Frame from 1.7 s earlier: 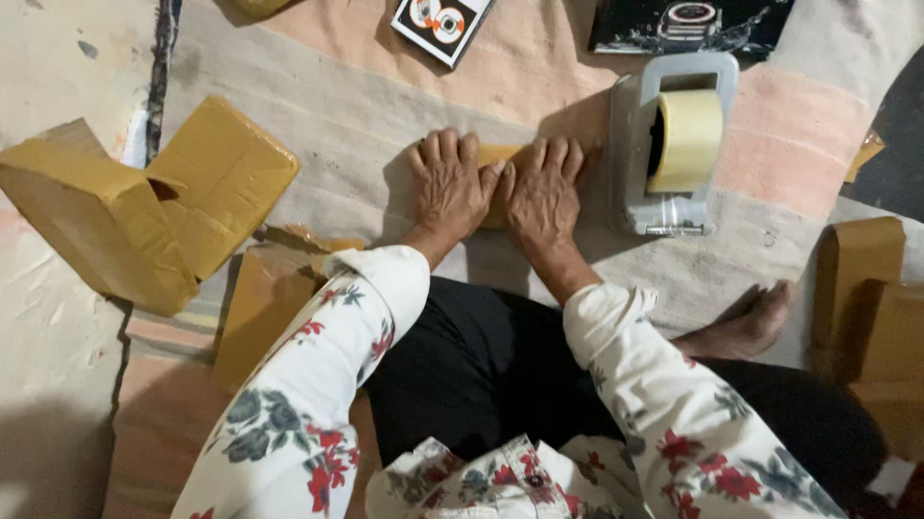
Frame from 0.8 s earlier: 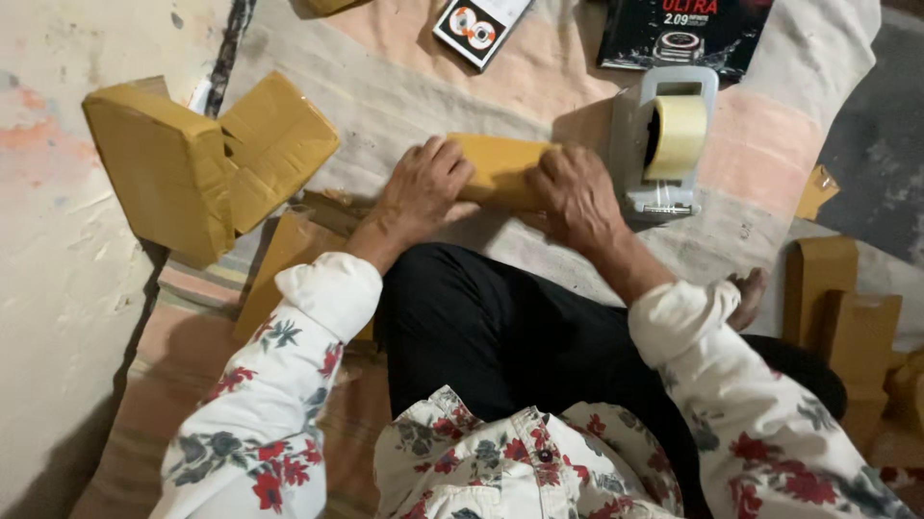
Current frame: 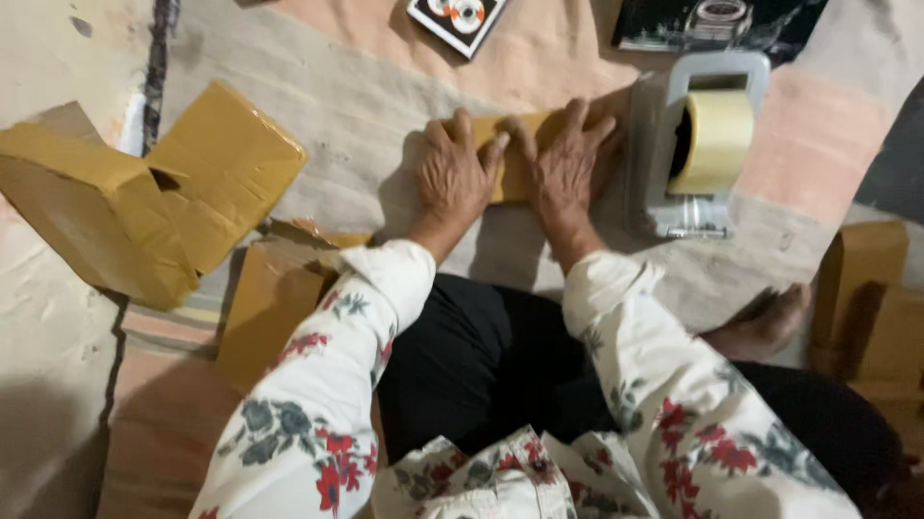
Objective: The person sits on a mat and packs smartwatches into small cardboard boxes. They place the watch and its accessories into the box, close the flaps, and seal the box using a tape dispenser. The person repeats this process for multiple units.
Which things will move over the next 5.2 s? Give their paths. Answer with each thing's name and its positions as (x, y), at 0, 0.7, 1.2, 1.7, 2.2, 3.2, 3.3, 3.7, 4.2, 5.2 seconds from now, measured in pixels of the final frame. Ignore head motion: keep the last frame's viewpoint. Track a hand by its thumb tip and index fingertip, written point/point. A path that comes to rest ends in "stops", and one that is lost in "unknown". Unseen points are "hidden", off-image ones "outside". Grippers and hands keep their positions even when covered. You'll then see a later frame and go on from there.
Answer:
small brown cardboard box: (513, 159) (510, 145) (492, 140) (514, 148) (517, 132) (525, 126) (519, 125) (530, 131) (526, 129) (914, 314)
left hand: (506, 130)/(463, 102) (500, 209)/(486, 102) (506, 233)/(479, 256) (500, 136)/(445, 87) (515, 198)/(490, 87) (516, 119)/(461, 72) (518, 123)/(467, 83) (519, 115)/(456, 90) (494, 109)/(447, 82) (495, 321)/(484, 316)
right hand: (511, 123)/(579, 95) (554, 110)/(587, 81) (521, 150)/(532, 100) (547, 172)/(598, 137) (515, 180)/(586, 97) (541, 137)/(616, 106) (532, 132)/(589, 109) (540, 128)/(582, 112) (550, 126)/(590, 111) (854, 366)/(855, 357)

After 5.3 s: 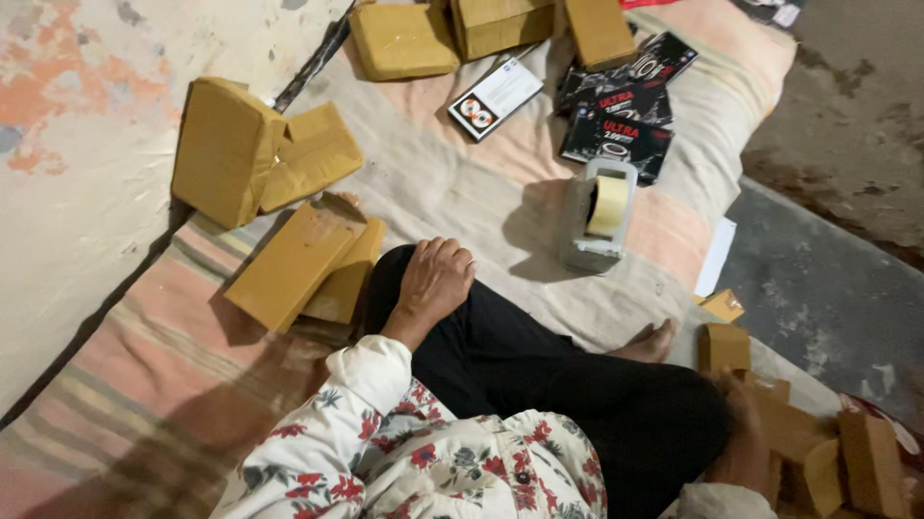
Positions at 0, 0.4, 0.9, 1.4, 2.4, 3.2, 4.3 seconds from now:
small brown cardboard box with end flap: (598, 29) (598, 29) (592, 9) (561, 35) (397, 145) stops
white smartwatch box tray with watch and orange strap: (495, 98) (495, 98) (495, 98) (495, 98) (508, 76) (451, 288) (460, 247)
black ULTRA smartwatch box lid: hidden hidden hidden hidden hidden (459, 238) (430, 215)
left hand: (473, 266)/(463, 265) (457, 257)/(429, 229) (451, 240)/(429, 222) (469, 225)/(436, 212) (502, 124)/(474, 63) (403, 298)/(443, 225) (433, 245)/(438, 248)
right hand: (719, 378)/(722, 381) (652, 240)/(656, 228) (599, 59)/outside (604, 127)/(588, 123) (492, 288)/(505, 276) (482, 284)/(481, 270) (484, 260)/(472, 252)

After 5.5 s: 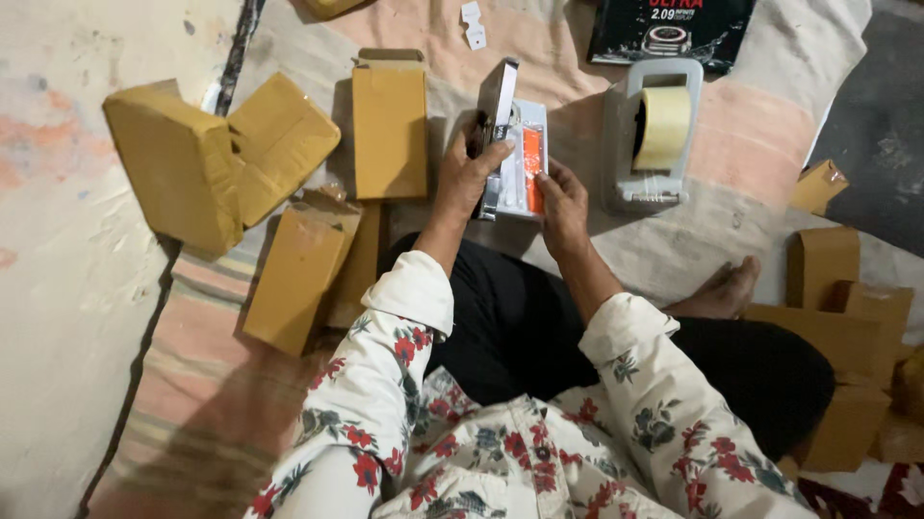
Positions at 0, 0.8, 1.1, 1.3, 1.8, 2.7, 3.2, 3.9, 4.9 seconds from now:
white smartwatch box tray with watch and orange strap: (524, 161) (548, 128) (539, 177) (553, 173) (561, 175) (550, 190) (524, 193) (549, 169) (557, 184)
black ULTRA smartwatch box lid: (495, 137) (456, 151) (456, 151) (456, 151) (456, 151) (456, 151) (456, 151) (456, 151) (463, 141)
left hand: (506, 140)/(494, 115) (492, 168)/(500, 157) (462, 162)/(484, 161) (419, 158)/(469, 156) (422, 151)/(468, 166) (466, 167)/(500, 165) (461, 163)/(493, 158) (460, 158)/(497, 152) (458, 171)/(430, 131)
right hand: (541, 172)/(536, 154) (553, 177)/(560, 156) (555, 213)/(554, 200) (570, 216)/(567, 202) (573, 214)/(568, 202) (566, 231)/(630, 189) (523, 201)/(592, 141) (579, 225)/(626, 202) (564, 224)/(563, 205)

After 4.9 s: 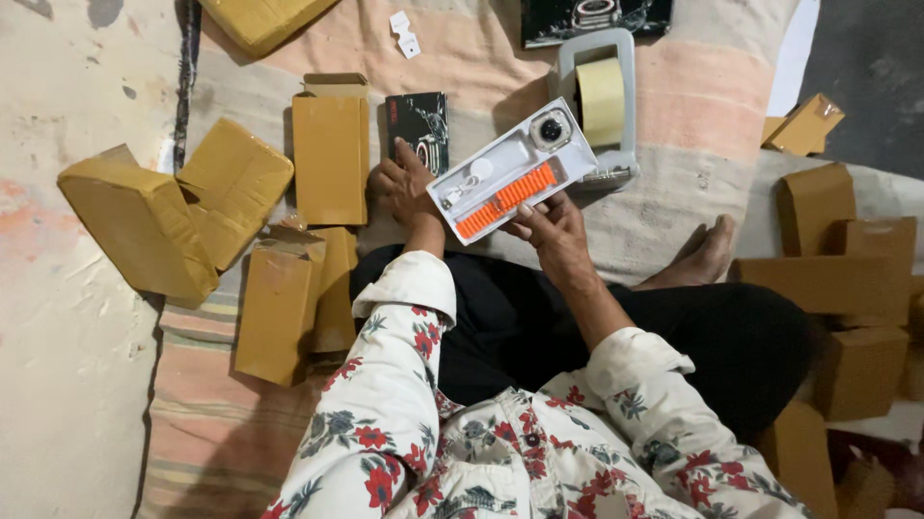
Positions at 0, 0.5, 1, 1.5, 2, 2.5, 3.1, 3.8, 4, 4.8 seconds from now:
white smartwatch box tray with watch and orange strap: (511, 170) (524, 167) (507, 194) (538, 189) (523, 199) (517, 204) hidden hidden hidden hidden
black ULTRA smartwatch box lid: (419, 144) (414, 137) (511, 155) (528, 176) (520, 184) (511, 190) (511, 193) (464, 202) (430, 256) (375, 345)
left hand: (428, 173)/(394, 139) (436, 171)/(385, 139) (475, 201)/(486, 136) (508, 245)/(511, 159) (504, 239)/(490, 172) (490, 250)/(481, 172) (518, 259)/(498, 188) (460, 253)/(406, 200) (408, 267)/(375, 226) (349, 313)/(324, 315)
right hand: (524, 208)/(523, 190) (539, 201)/(540, 181) (519, 214)/(514, 193) (524, 208)/(515, 190) (518, 208)/(513, 172) (515, 216)/(510, 172) (536, 201)/(504, 184) (485, 214)/(478, 198) (468, 266)/(456, 243) (452, 323)/(462, 260)

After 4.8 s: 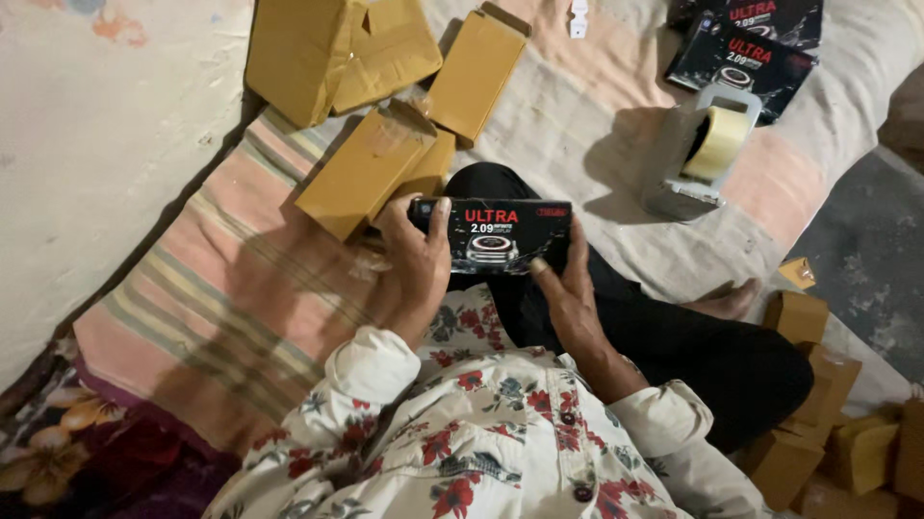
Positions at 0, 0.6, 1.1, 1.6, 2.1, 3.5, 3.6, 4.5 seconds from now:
small brown cardboard box with end flap: (475, 76) (475, 76) (471, 57) (555, 56) (584, 204) (584, 210) (574, 221) (542, 214)
black ULTRA smartwatch box lid: (492, 236) (554, 184) (637, 109) (637, 109) (637, 109) (773, 67) (748, 89) (575, 141)
left hand: (446, 205)/(415, 195) (471, 171)/(469, 180) (534, 93)/(495, 53) (571, 119)/outside (582, 207)/(556, 134) (588, 114)/(592, 129) (586, 112)/(583, 143) (513, 111)/(533, 135)
right hand: (534, 264)/(567, 216) (607, 211)/(610, 196) (606, 181)/(607, 181) (646, 170)/(652, 143) (652, 172)/(641, 181) (728, 122)/(731, 104) (705, 146)/(714, 127) (601, 158)/(622, 128)

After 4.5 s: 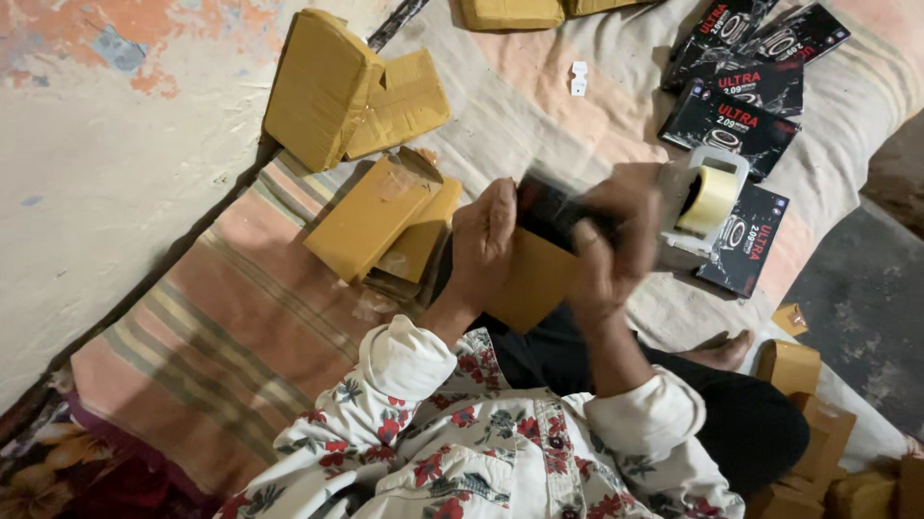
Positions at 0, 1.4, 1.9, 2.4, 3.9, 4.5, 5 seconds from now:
small brown cardboard box with end flap: (531, 271) (501, 284) (498, 291) (516, 300) (503, 298) (507, 298) (500, 295)
left hand: (506, 185)/(523, 204) (484, 235)/(490, 215) (495, 251)/(487, 244) (524, 282)/(511, 239) (512, 258)/(499, 238) stops
right hand: (583, 228)/(601, 203) (560, 247)/(551, 238) (554, 263)/(534, 255) (558, 274)/(546, 265) (478, 342)/(496, 350) (715, 255)/(713, 257) (733, 219)/(730, 215)

